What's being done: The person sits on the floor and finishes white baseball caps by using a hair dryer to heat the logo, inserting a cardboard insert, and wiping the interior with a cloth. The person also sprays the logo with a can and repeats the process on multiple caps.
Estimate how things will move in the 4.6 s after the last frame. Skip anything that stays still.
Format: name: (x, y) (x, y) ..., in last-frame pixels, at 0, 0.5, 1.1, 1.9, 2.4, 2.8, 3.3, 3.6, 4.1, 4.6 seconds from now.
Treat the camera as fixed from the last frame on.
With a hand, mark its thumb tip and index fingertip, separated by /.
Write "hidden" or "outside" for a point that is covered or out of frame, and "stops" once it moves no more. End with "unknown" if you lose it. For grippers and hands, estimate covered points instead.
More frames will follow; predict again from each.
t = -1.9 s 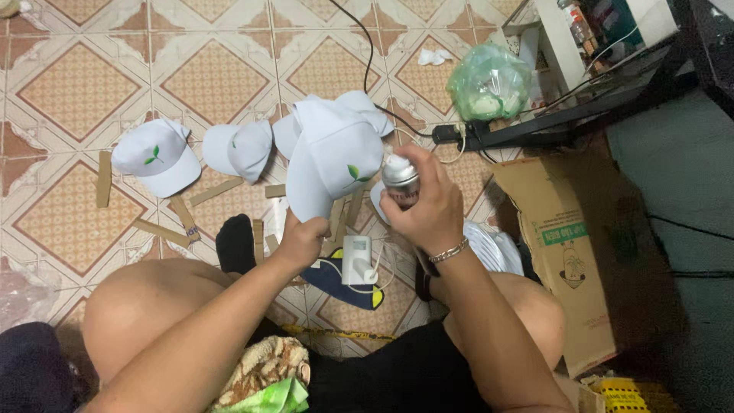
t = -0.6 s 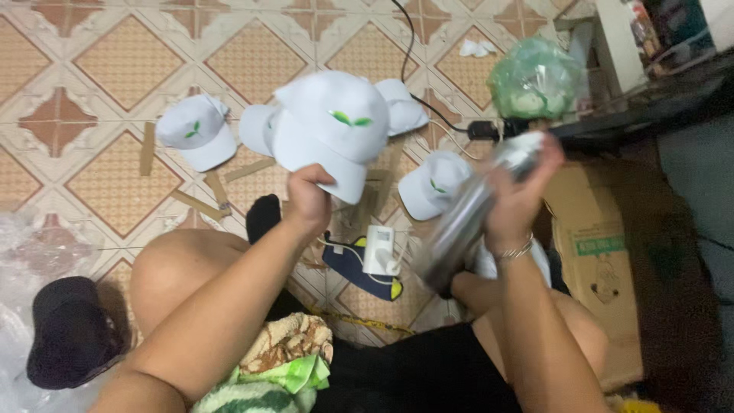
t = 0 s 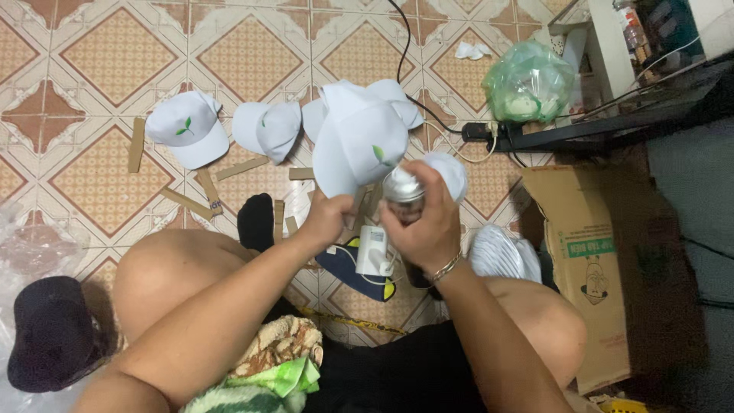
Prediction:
white cap with green sprout logo: (358, 140) (356, 139) (190, 78) (336, 212) (361, 145) (313, 63) (291, 67) stops
silver spray can: (407, 209) (426, 218) (423, 283) (411, 293) stops
white cap with green sprout logo: (443, 178) (443, 178) (443, 178) (443, 178) (443, 178) (443, 178) (443, 178) (411, 127) (410, 95) (456, 304)
left hand: (348, 204)/(353, 201) (343, 202)/(350, 199) (164, 126)/(173, 94) (297, 193)/(312, 192) (344, 199)/(351, 178) (327, 200)/(333, 175) (333, 207)/(339, 183) (352, 209)/(359, 187) (362, 182)/(354, 160) (420, 279)/(431, 206)
right hand: (395, 196)/(422, 157) (397, 203)/(421, 166) (420, 246)/(453, 230) (401, 200)/(382, 187) (384, 142)/(377, 137) (339, 71)/(331, 62) (376, 142)/(377, 135) (423, 188)/(447, 171) (427, 166)/(439, 147) (442, 222)/(446, 198)

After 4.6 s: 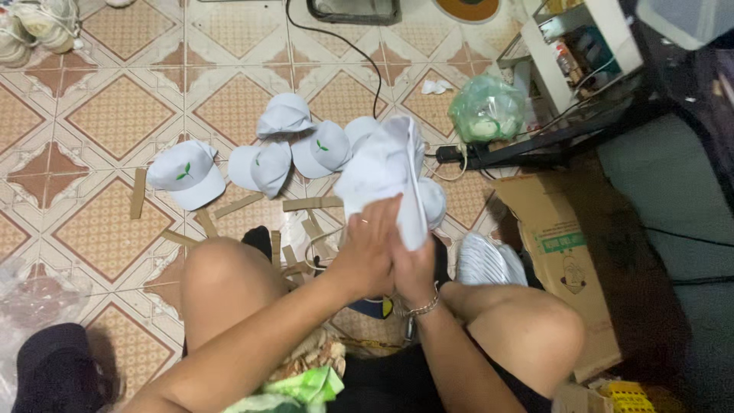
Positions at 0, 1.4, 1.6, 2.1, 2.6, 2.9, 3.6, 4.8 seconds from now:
white cap with green sprout logo: (387, 181) (380, 329) (378, 304) (351, 383) (342, 313) (366, 384) (339, 401) (336, 365)
watermelon plush toy: hidden outside outside (371, 308) (379, 273) (408, 320) (381, 370) (394, 299)
left hand: (394, 263)/(396, 196) (333, 293)/(328, 284) (322, 292)/(331, 286) (326, 312)/(304, 270) (391, 405)/(370, 369) (336, 399)/(330, 359) (316, 373)/(311, 350) (316, 337)/(317, 306)
right hand: (408, 213)/(411, 196) outside outside/(341, 359) (409, 315)/(424, 279) (367, 322)/(398, 286) (425, 364)/(446, 304) outside/(367, 354) outside

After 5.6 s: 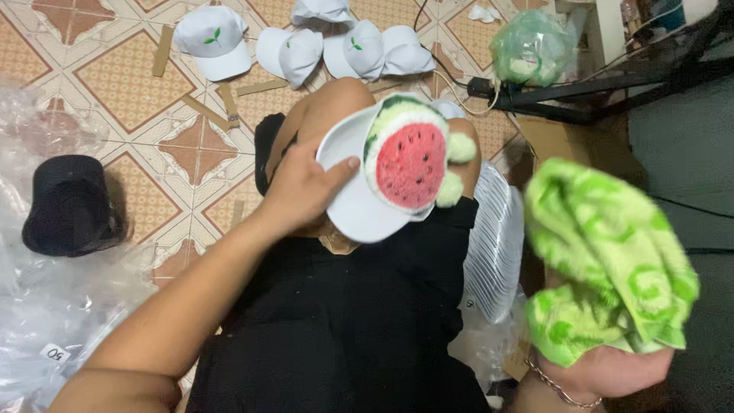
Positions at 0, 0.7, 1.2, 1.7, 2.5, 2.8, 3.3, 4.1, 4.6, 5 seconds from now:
white cap with green sprout logo: (367, 172) (361, 222) (364, 244) (358, 255) (371, 246) (371, 245) (369, 233) (368, 195) (330, 194) (364, 232)
watermelon plush toy: (411, 156) (426, 187) (438, 211) (463, 222) (449, 216) (449, 208) (466, 212) (466, 169) (422, 162) (436, 192)
green patterned cloth: (608, 264) (417, 191) (399, 233) (389, 226) (413, 229) (408, 233) (413, 231) (418, 177) (376, 181) (417, 199)
beige and brown patterned cloth: (334, 237) (334, 237) (334, 237) (334, 237) (334, 237) (334, 237) (334, 237) (334, 237) (468, 309) (451, 263)
left hand: (353, 162)/(356, 143) (362, 217)/(372, 194) (351, 241)/(367, 198) (346, 240)/(368, 212) (349, 240)/(365, 196) (353, 240)/(368, 197) (350, 223)/(355, 187) (351, 224)/(355, 195) (316, 215)/(320, 184) (357, 254)/(368, 215)
right hand: (604, 290)/(601, 253) (374, 229)/(392, 178) (377, 260)/(389, 257) (388, 255)/(394, 222) (361, 250)/(365, 234) (378, 245)/(395, 199) (377, 226)/(400, 189) (448, 270)/(456, 259) (427, 164)/(420, 148) (416, 191)/(452, 158)

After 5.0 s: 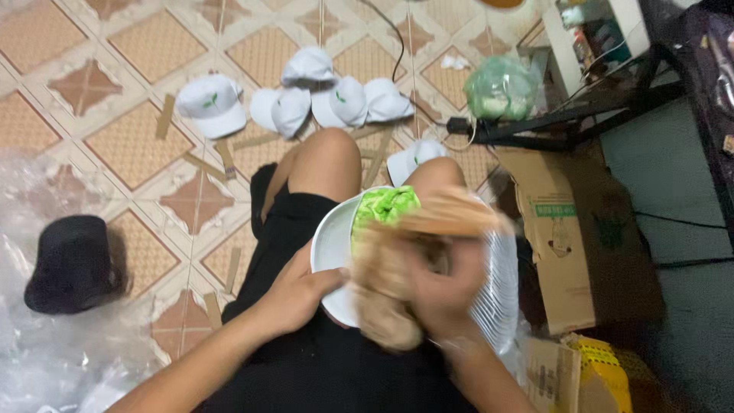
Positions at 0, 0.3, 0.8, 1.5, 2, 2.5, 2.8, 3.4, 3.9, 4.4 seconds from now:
white cap with green sprout logo: (350, 252) (337, 263) (349, 252) (344, 256) (352, 260) (355, 258) (353, 257) (390, 245) (347, 242) (334, 241)
watermelon plush toy: (413, 210) (423, 227) (409, 217) (421, 219) (422, 222) (411, 221) (416, 219) hidden hidden (383, 236)
green patterned cloth: (384, 211) (388, 209) (379, 204) (388, 206) (388, 206) (381, 209) (388, 205) (392, 218) (396, 230) (370, 221)
beige and brown patterned cloth: (413, 262) (368, 265) (388, 257) (373, 247) (369, 240) (391, 257) (373, 254) (370, 267) (367, 276) (339, 252)
left hand: (343, 273)/(353, 237) (333, 279)/(345, 240) (326, 290)/(344, 221) (337, 298)/(323, 220) (339, 286)/(337, 215) (339, 266)/(350, 231) (339, 246)/(346, 214) (411, 334)/(428, 262) (346, 272)/(350, 227) (308, 287)/(298, 212)
right hand: (388, 207)/(417, 175) (345, 300)/(335, 251) (344, 255)/(347, 250) (361, 280)/(356, 267) (359, 270)/(357, 244) (354, 269)/(362, 267) (357, 246)/(369, 228) (382, 310)/(384, 285) (366, 300)/(377, 276) (320, 261)/(320, 252)

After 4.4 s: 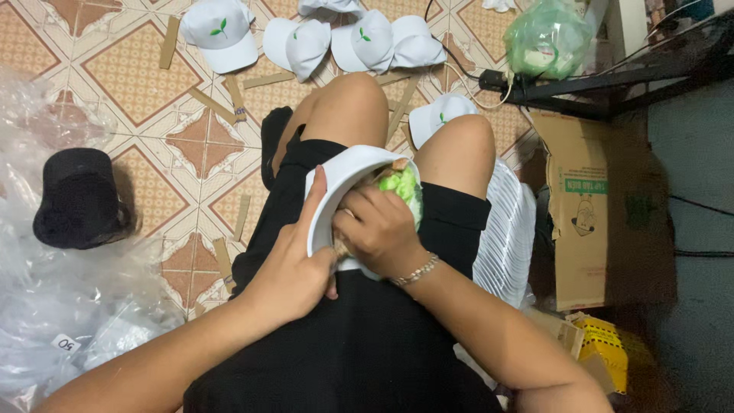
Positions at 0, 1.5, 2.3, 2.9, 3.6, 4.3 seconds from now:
white cap with green sprout logo: (356, 204) (389, 268) (399, 251) (405, 242) (407, 243) (428, 193)
left hand: (325, 253)/(318, 167) (326, 265)/(321, 252) (371, 230)/(352, 168) (376, 230)/(360, 165) (372, 229)/(369, 184) (365, 289)/(397, 211)
right hand: (338, 224)/(340, 214) (426, 254)/(485, 213) (423, 231)/(465, 189) (444, 224)/(462, 184) (412, 236)/(452, 203) (479, 188)/(527, 166)

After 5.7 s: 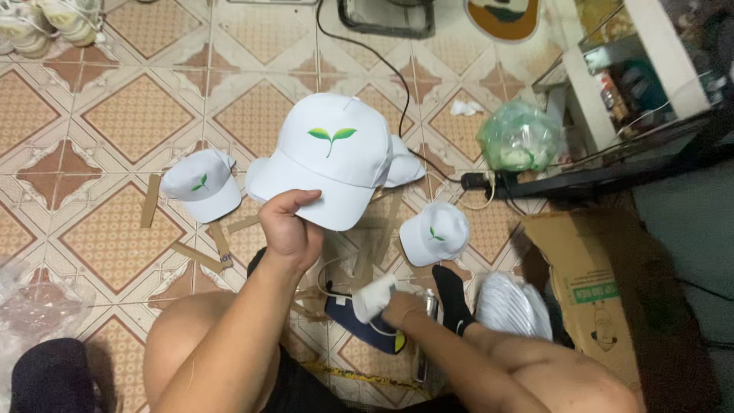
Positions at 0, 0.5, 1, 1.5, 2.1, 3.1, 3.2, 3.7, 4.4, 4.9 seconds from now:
white cap with green sprout logo: (323, 158) (328, 143) (371, 148) (397, 163) (402, 162) (406, 162) (402, 166) (401, 164) (399, 167) (391, 164)
white handheld steamer dryer: (374, 298) (538, 221) (543, 210) (480, 211) (508, 204) (513, 205) (493, 216) (492, 214) (518, 205) (492, 214)
left hand: (311, 193)/(312, 160) (307, 180)/(314, 148) (356, 188)/(363, 167) (400, 211)/(391, 174) (395, 214)/(391, 175) (396, 218)/(392, 180) (398, 219)/(394, 186) (402, 227)/(399, 196) (377, 214)/(376, 175) (366, 209)/(371, 174)
right hand: (383, 314)/(395, 316) (528, 274)/(517, 258) (496, 240)/(502, 229) (453, 240)/(461, 233) (468, 242)/(471, 242) (467, 247)/(470, 243) (461, 250)/(467, 243) (460, 249)/(468, 246) (482, 245)/(486, 243) (467, 251)/(472, 251)

